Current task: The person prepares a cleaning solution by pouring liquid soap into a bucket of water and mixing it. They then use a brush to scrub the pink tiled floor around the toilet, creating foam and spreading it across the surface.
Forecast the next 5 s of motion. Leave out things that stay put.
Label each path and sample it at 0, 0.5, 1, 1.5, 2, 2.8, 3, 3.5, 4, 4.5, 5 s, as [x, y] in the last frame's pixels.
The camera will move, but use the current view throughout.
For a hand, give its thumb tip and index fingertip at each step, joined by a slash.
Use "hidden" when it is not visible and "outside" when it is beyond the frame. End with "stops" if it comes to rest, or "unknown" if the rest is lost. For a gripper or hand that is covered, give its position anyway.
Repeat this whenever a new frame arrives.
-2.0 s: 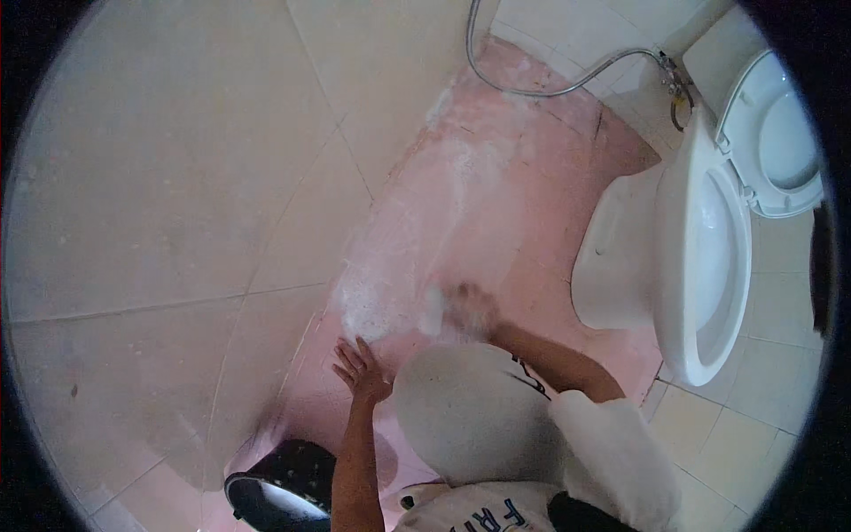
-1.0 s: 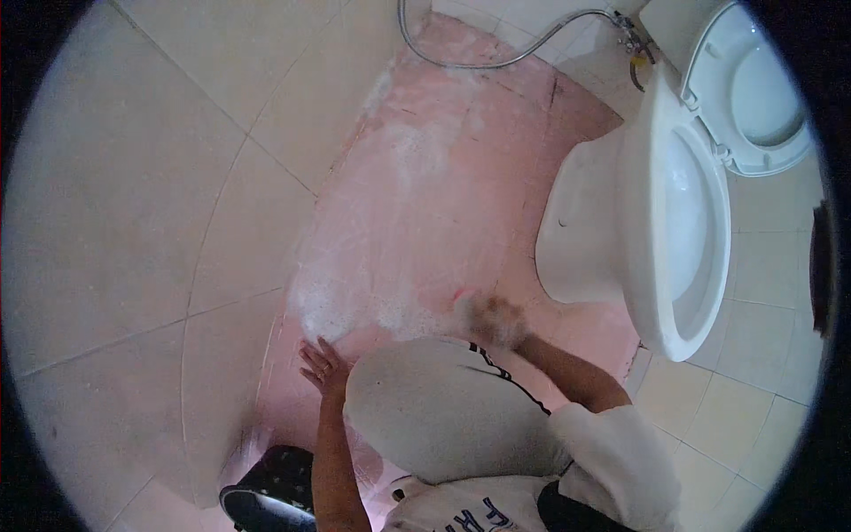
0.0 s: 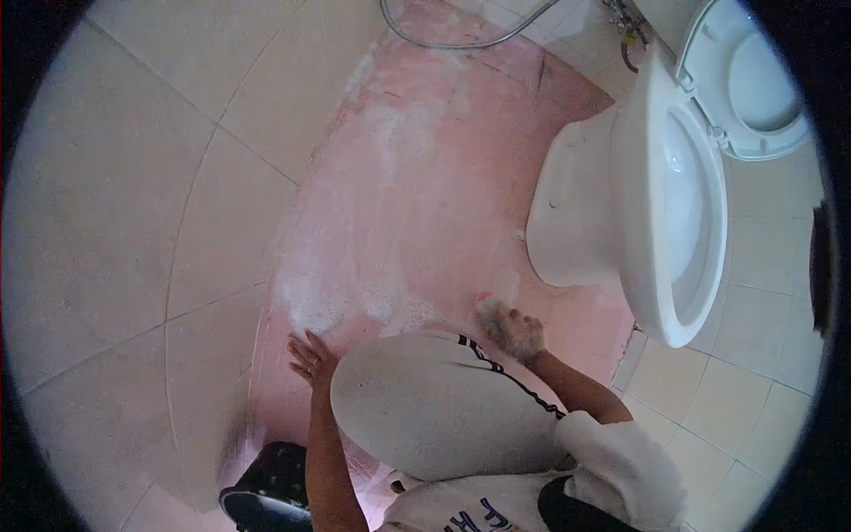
green and pink scrub brush: [493, 317] [375, 266] [311, 276] [315, 265] [307, 273] [348, 170] [393, 286] [423, 290] [435, 298] [476, 230] [483, 227]
left hand: [322, 335]/[302, 328] [322, 341]/[301, 332] [344, 357]/[304, 329] [363, 364]/[311, 330] [366, 364]/[312, 328] [370, 365]/[313, 328] [362, 360]/[310, 327] [329, 337]/[315, 321] [314, 342]/[301, 333] [318, 334]/[304, 324] [367, 362]/[306, 324]
right hand: [489, 325]/[501, 300] [385, 264]/[375, 236] [312, 261]/[314, 248] [306, 273]/[310, 260] [303, 231]/[305, 224] [345, 175]/[355, 174] [391, 272]/[391, 256] [428, 272]/[433, 254] [437, 295]/[438, 274] [473, 233]/[486, 220] [480, 232]/[490, 217]

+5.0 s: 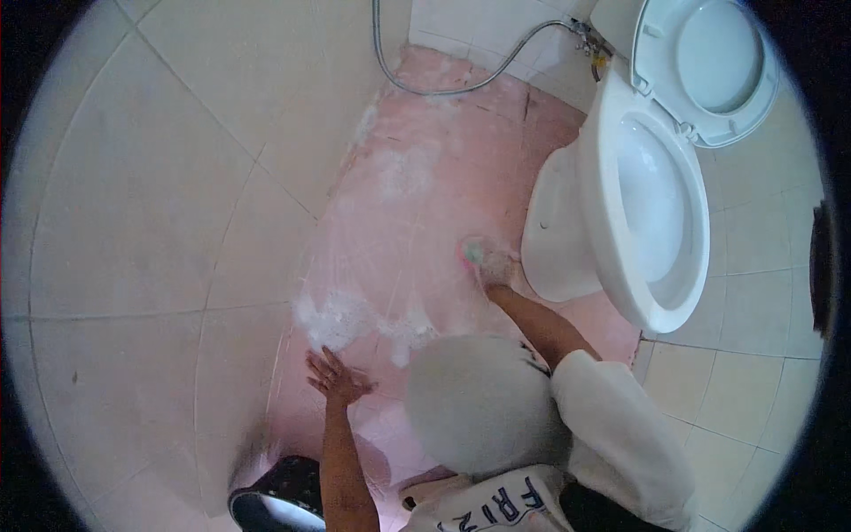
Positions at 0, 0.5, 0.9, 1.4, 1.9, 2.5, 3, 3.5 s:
green and pink scrub brush: [476, 254] [439, 246] [411, 199] [423, 241] [412, 212] [427, 248] [462, 276] [487, 262]
left hand: [376, 386]/[318, 352] [364, 382]/[316, 356] [369, 390]/[318, 358] [320, 354]/[311, 336] [336, 271]/[338, 255] [363, 238]/[367, 221] [384, 244]/[382, 217] [383, 254]/[381, 226]
right hand: [474, 259]/[482, 244] [440, 250]/[441, 230] [414, 198]/[418, 197] [422, 239]/[428, 231] [411, 219]/[416, 209] [419, 245]/[429, 232] [456, 283]/[471, 282] [481, 265]/[491, 258]

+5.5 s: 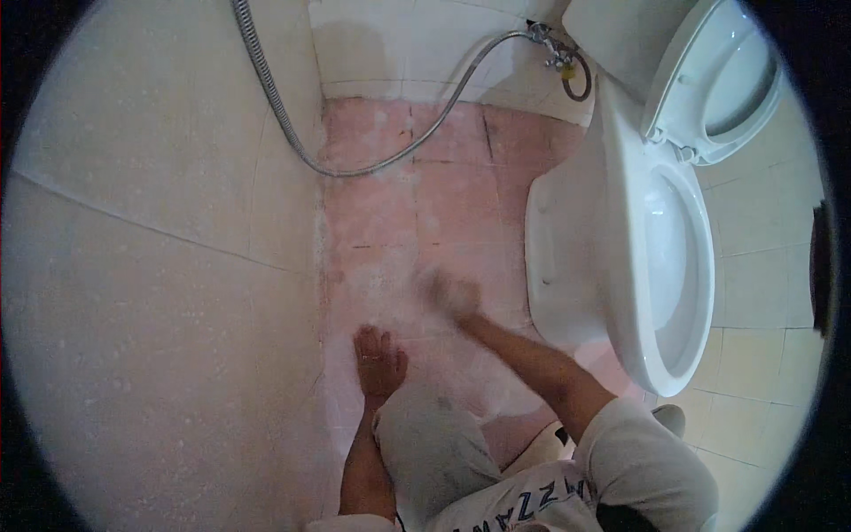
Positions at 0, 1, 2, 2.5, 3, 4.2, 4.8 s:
green and pink scrub brush: [433, 286] [381, 302] [360, 309] [425, 309] [461, 327] [514, 239] [477, 306]
left hand: [407, 348]/[394, 330] [408, 347]/[399, 339] [408, 349]/[400, 343] [408, 347]/[399, 340] [404, 344]/[390, 321] [408, 342]/[396, 315] [388, 344]/[385, 321]
right hand: [443, 280]/[447, 271] [372, 293]/[382, 280] [355, 313]/[356, 298] [423, 309]/[423, 289] [453, 326]/[456, 314] [493, 238]/[498, 242] [474, 311]/[481, 305]

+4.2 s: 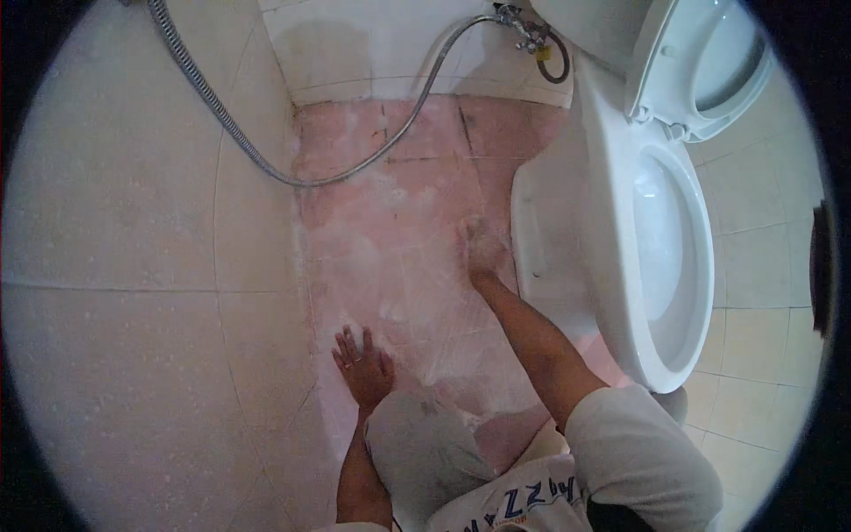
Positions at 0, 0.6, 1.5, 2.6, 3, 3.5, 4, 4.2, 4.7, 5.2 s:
green and pink scrub brush: [473, 235] [445, 308] [455, 245] [417, 218] [379, 247] [375, 224] [441, 189] [465, 161] [481, 148] [448, 148]
left hand: [382, 355]/[365, 330] [364, 358]/[357, 337] [368, 288]/[353, 264] [372, 289]/[357, 265] [373, 290]/[356, 267] stops
right hand: [451, 238]/[458, 240] [442, 314]/[450, 307] [451, 234]/[460, 235] [417, 213]/[422, 210] [386, 234]/[390, 229] [387, 205]/[389, 199] [445, 184]/[451, 182] [455, 161]/[461, 161] [468, 136]/[474, 138] [437, 144]/[444, 144]

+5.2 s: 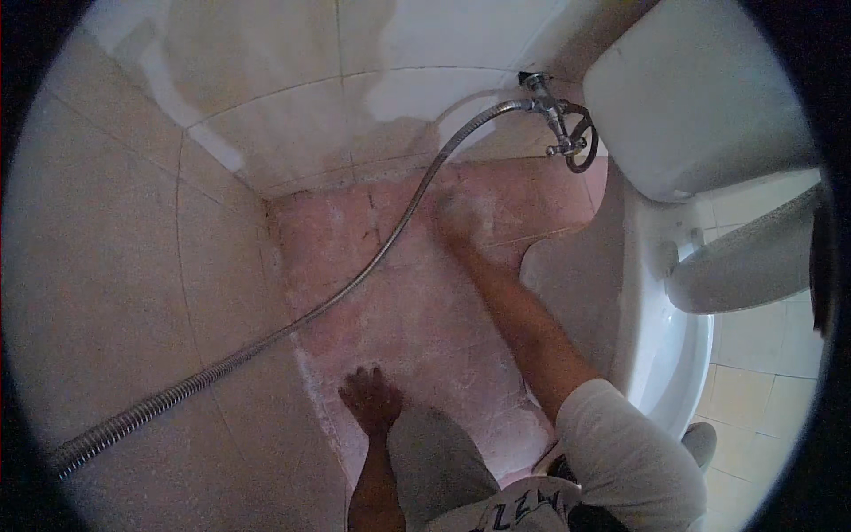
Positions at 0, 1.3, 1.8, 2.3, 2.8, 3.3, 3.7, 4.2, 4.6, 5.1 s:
green and pink scrub brush: [449, 211] [417, 199] [351, 334] [320, 332] [310, 343] [357, 327] [426, 278] [342, 231] [338, 205] [314, 240]
right hand: [438, 209]/[444, 204] [410, 195]/[418, 191] [344, 326]/[346, 313] [313, 324]/[315, 312] [304, 346]/[304, 333] [346, 322]/[342, 301] [409, 288]/[416, 272] [323, 237]/[332, 230] [317, 211]/[326, 209] [313, 226]/[326, 218]

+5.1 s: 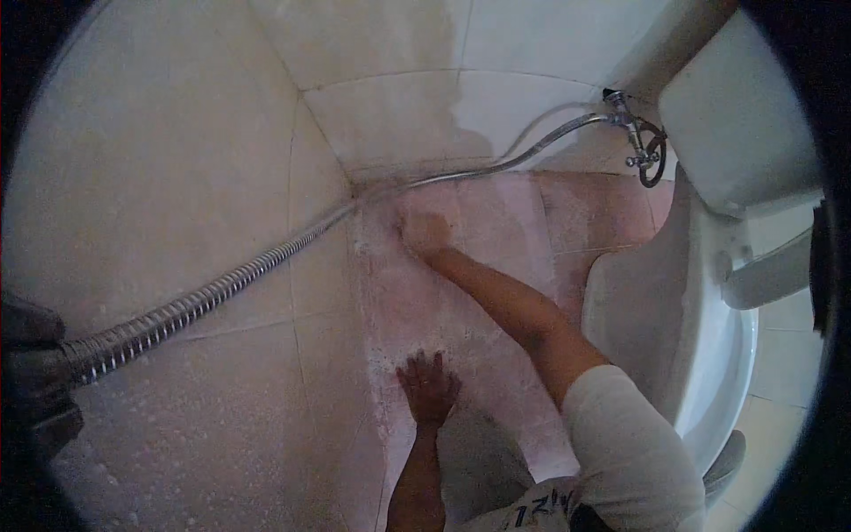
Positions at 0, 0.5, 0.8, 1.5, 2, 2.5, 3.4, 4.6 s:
green and pink scrub brush: [411, 222] [464, 261] [484, 225] [524, 359] [568, 346] [467, 351] [470, 354] [547, 414]
left hand: [460, 376]/[442, 354] [461, 371]/[444, 349] [463, 367]/[448, 346] [454, 369]/[440, 350] [457, 368]/[443, 347] [452, 369]/[440, 347] [444, 367]/[427, 347] [443, 369]/[430, 342]
right hand: [413, 209]/[425, 205] [464, 252]/[472, 250] [462, 232]/[471, 233] [519, 358]/[534, 343] [563, 323]/[575, 318] [470, 343]/[478, 331] [465, 355]/[474, 344] [539, 418]/[537, 403]

